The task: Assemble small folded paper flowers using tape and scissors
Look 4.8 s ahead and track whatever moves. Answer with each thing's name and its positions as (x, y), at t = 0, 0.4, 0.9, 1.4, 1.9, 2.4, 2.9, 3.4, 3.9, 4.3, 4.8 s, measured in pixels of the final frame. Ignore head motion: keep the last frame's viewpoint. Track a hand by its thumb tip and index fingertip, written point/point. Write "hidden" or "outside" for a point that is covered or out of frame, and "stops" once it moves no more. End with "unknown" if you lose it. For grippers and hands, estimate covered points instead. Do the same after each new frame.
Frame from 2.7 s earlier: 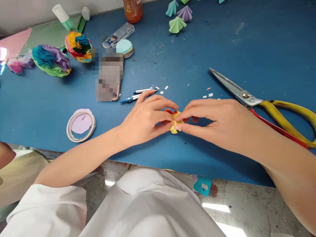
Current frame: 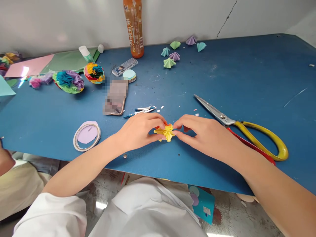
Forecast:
left hand: (166, 135)/(162, 130) (165, 135)/(163, 130) (165, 137)/(163, 129) (166, 134)/(165, 130) (163, 129)/(164, 130) (161, 129)/(164, 130) (164, 133)/(165, 132) (163, 134)/(163, 134) (165, 134)/(164, 134) (163, 129)/(165, 131) (162, 131)/(165, 133)
right hand: (177, 130)/(174, 129) (176, 131)/(168, 133) (180, 130)/(171, 133) (178, 131)/(175, 133) (175, 138)/(168, 137) (175, 139)/(169, 139) (175, 136)/(166, 133) (174, 135)/(164, 135) (170, 133)/(165, 134) (175, 134)/(168, 140) (169, 137)/(165, 139)

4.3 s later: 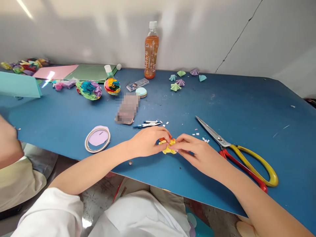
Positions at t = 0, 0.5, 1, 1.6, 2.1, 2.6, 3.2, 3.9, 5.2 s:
scissors with red and yellow handles: (224, 144) (224, 144) (224, 144) (223, 145) (244, 158) (206, 165) (159, 172) (151, 165) (167, 157)
white tape roll: (98, 140) (98, 140) (98, 140) (99, 139) (102, 134) (103, 133) (106, 141) (105, 145) (100, 136)
lilac paper disc: (99, 136) (99, 136) (99, 136) (99, 136) (99, 136) (101, 132) (102, 139) (99, 139) (109, 135)
left hand: (167, 143)/(169, 145) (166, 145)/(168, 147) (168, 150)/(170, 150) (103, 135)/(106, 132) (98, 146)/(100, 139) (102, 144)/(109, 142) (102, 162)/(104, 141) (100, 168)/(100, 142) (105, 148)/(103, 144)
right hand: (178, 149)/(171, 153) (172, 151)/(168, 152) (200, 139)/(193, 137) (231, 158)/(236, 153) (235, 183)/(249, 171) unknown

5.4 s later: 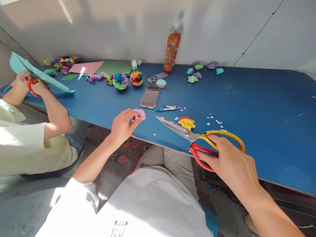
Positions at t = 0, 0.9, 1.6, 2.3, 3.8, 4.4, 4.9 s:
scissors with red and yellow handles: (193, 138) (204, 146) (208, 148) (208, 149) (241, 128) stops
small snippet of tape: (144, 118) (170, 129) (172, 129) (173, 132) (199, 114) stops
left hand: (143, 116)/(139, 118) (173, 130)/(166, 129) (175, 131)/(172, 132) (177, 134)/(174, 135) (195, 116)/(198, 116) (190, 120)/(197, 118) (194, 123)/(201, 118)
right hand: (197, 145)/(205, 134) (219, 156)/(220, 143) (224, 159)/(224, 145) (223, 159)/(224, 146) (245, 123)/(241, 123) (201, 115)/(199, 116) (202, 116)/(202, 117)

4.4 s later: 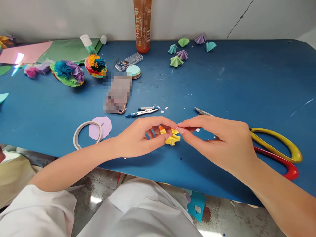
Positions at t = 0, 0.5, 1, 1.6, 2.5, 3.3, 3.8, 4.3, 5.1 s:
left hand: (167, 135)/(177, 130) (172, 141)/(184, 131) (168, 137)/(168, 132) (164, 137)/(169, 133) (163, 134)/(163, 134) (165, 134)/(166, 135) (165, 133)/(168, 136) (166, 133)/(168, 135) (166, 131)/(166, 133)
right hand: (182, 127)/(179, 130) (185, 127)/(184, 131) (183, 129)/(179, 129) (178, 131)/(175, 129) (175, 132)/(171, 129) (172, 135)/(168, 136) (177, 131)/(175, 134) (173, 135)/(173, 135) (173, 133)/(176, 139)

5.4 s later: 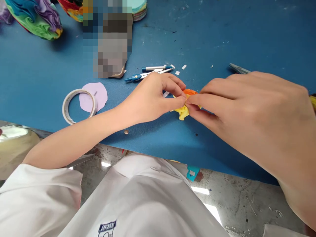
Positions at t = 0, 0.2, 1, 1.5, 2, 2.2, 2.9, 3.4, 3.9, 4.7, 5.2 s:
yellow and orange folded paper flower: (185, 105) (184, 105) (187, 106) (191, 99) (197, 93) (193, 96) (190, 98) (190, 99) (189, 99) (193, 94) (192, 93)
left hand: (183, 98)/(184, 103) (186, 97)/(183, 103) (182, 100)/(185, 104) (191, 104)/(189, 99) (193, 98)/(190, 96) (187, 95)/(185, 97) (191, 96)/(188, 97) (197, 93)/(191, 97) (197, 91)/(190, 96) (193, 87)/(188, 94) (197, 88)/(188, 93)
right hand: (200, 99)/(199, 108) (205, 98)/(203, 109) (195, 99)/(189, 100) (202, 91)/(196, 93) (207, 90)/(204, 96) (204, 94)/(200, 98) (201, 97)/(200, 102) (203, 94)/(201, 105) (200, 96)/(197, 105) (207, 91)/(200, 100) (208, 92)/(202, 100)

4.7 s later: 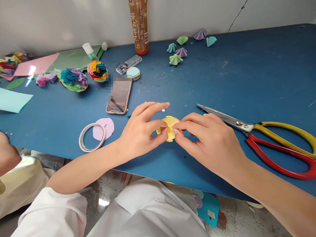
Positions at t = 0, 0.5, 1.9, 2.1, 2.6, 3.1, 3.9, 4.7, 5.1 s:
yellow and orange folded paper flower: (169, 128) (168, 128) (168, 132) (168, 132) (166, 135) (166, 136) (165, 131) stops
left hand: (168, 125)/(166, 128) (170, 125)/(166, 127) (172, 131)/(170, 132) (172, 131)/(168, 132) (169, 131)/(169, 132) (168, 133)/(172, 135) (167, 130)/(172, 131) (167, 132)/(173, 133) (167, 131)/(172, 133)

